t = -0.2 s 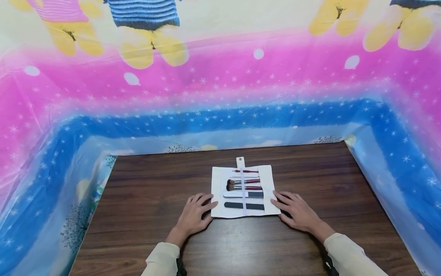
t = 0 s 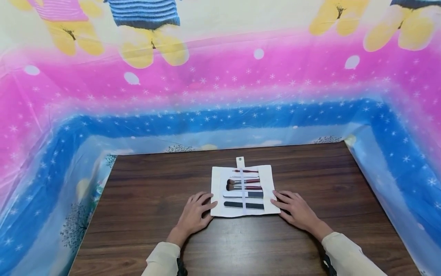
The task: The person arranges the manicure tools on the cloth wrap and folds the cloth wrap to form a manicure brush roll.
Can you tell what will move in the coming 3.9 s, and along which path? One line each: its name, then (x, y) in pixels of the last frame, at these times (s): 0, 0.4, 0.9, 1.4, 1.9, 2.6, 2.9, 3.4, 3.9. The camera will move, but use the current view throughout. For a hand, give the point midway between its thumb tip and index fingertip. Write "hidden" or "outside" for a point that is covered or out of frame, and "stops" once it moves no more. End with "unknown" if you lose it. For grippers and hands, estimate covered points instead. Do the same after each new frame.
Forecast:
white cloth roll wrap with manicure tools: (243, 191) (242, 187) (243, 186) (242, 185) (241, 185) (241, 182) stops
left hand: (211, 203) (211, 202) (211, 197) (215, 192) (215, 196) (213, 192) (209, 188) (210, 182) (225, 177)
right hand: (267, 202) (267, 196) (266, 187) (264, 183) (261, 189) (261, 183) (263, 179) (263, 172) (262, 173)

